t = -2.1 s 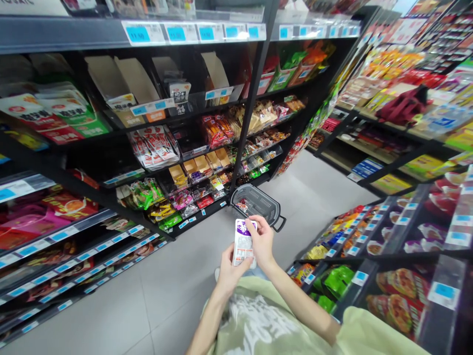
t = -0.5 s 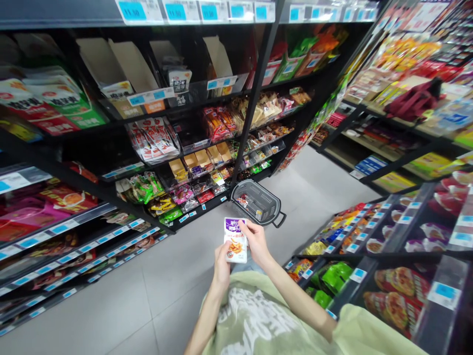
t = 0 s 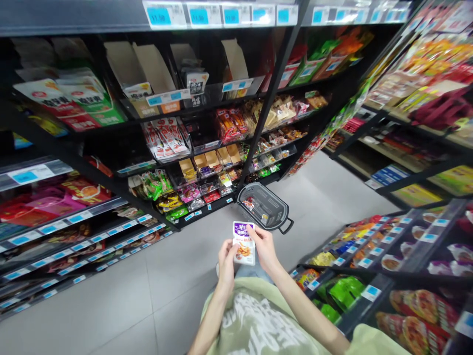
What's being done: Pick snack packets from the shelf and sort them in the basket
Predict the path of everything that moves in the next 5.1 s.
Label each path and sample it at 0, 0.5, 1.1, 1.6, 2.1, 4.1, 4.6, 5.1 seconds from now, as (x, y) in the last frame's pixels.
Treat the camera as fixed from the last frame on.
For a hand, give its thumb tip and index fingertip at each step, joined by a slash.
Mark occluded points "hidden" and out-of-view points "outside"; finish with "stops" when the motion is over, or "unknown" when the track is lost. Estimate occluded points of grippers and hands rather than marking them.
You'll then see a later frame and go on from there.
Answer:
purple and white snack packet: (244, 243) (246, 234) (252, 201) (271, 188) (253, 180) hidden hidden hidden
left hand: (238, 244)/(239, 244) (241, 236)/(240, 245) (252, 204)/(251, 208) (270, 187)/(267, 189) (250, 178)/(251, 179) unknown
right hand: (248, 228)/(245, 233) (252, 222)/(247, 222) (259, 197)/(259, 204) (275, 183)/(274, 189) (274, 185)/(270, 186) unknown

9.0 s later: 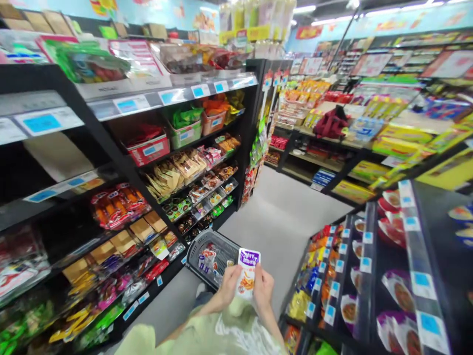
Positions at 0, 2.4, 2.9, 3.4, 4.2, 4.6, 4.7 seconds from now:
purple and white snack packet: (248, 272) (224, 269) (222, 269) (222, 268) (236, 262) (228, 257) (228, 257)
right hand: (255, 266)/(252, 280) (232, 281)/(238, 290) (230, 281)/(236, 290) (231, 280)/(236, 288) (229, 284)/(230, 269) (233, 281)/(232, 275) (233, 281)/(232, 275)

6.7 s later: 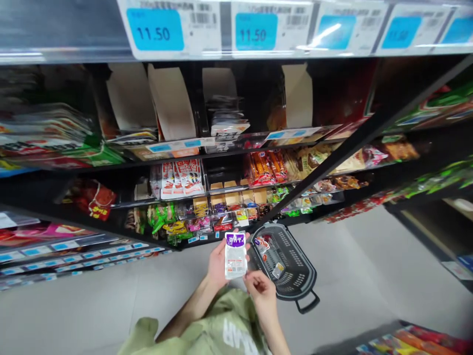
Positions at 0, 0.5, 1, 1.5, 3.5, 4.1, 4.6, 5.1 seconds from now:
purple and white snack packet: (235, 254) (229, 254) (241, 256) (246, 254) hidden hidden hidden hidden
left hand: (227, 237)/(239, 229) (222, 232)/(233, 223) (235, 231)/(245, 223) (251, 247)/(246, 235) (223, 200)/(224, 198) unknown
right hand: (245, 278)/(247, 282) (238, 277)/(240, 281) (249, 276)/(247, 275) (245, 277)/(247, 265) (297, 285)/(290, 271) unknown

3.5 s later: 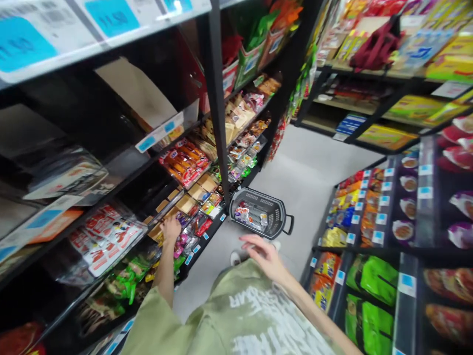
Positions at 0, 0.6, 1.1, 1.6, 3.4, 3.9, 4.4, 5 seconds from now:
purple and white snack packet: hidden hidden hidden hidden hidden hidden (285, 274) outside

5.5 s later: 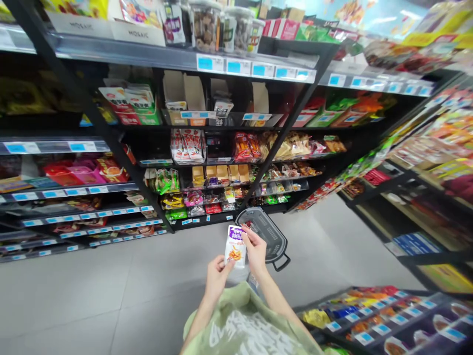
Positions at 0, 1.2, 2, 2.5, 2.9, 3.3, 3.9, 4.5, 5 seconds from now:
purple and white snack packet: (236, 246) (243, 245) (248, 244) (254, 242) (250, 245) (250, 247) (249, 247) (258, 254) (260, 260)
left hand: (235, 260)/(234, 260) (249, 257)/(247, 257) (254, 258)/(250, 254) (256, 255)/(252, 254) (252, 258)/(248, 258) (251, 260)/(247, 257) (252, 263)/(247, 258) (245, 270)/(256, 261) (254, 282)/(268, 282)
right hand: (243, 233)/(242, 227) (252, 233)/(251, 228) (258, 232)/(257, 230) (266, 233)/(266, 230) (262, 235)/(262, 232) (261, 237)/(261, 234) (261, 237)/(262, 232) (276, 232)/(255, 227) (274, 232)/(253, 229)

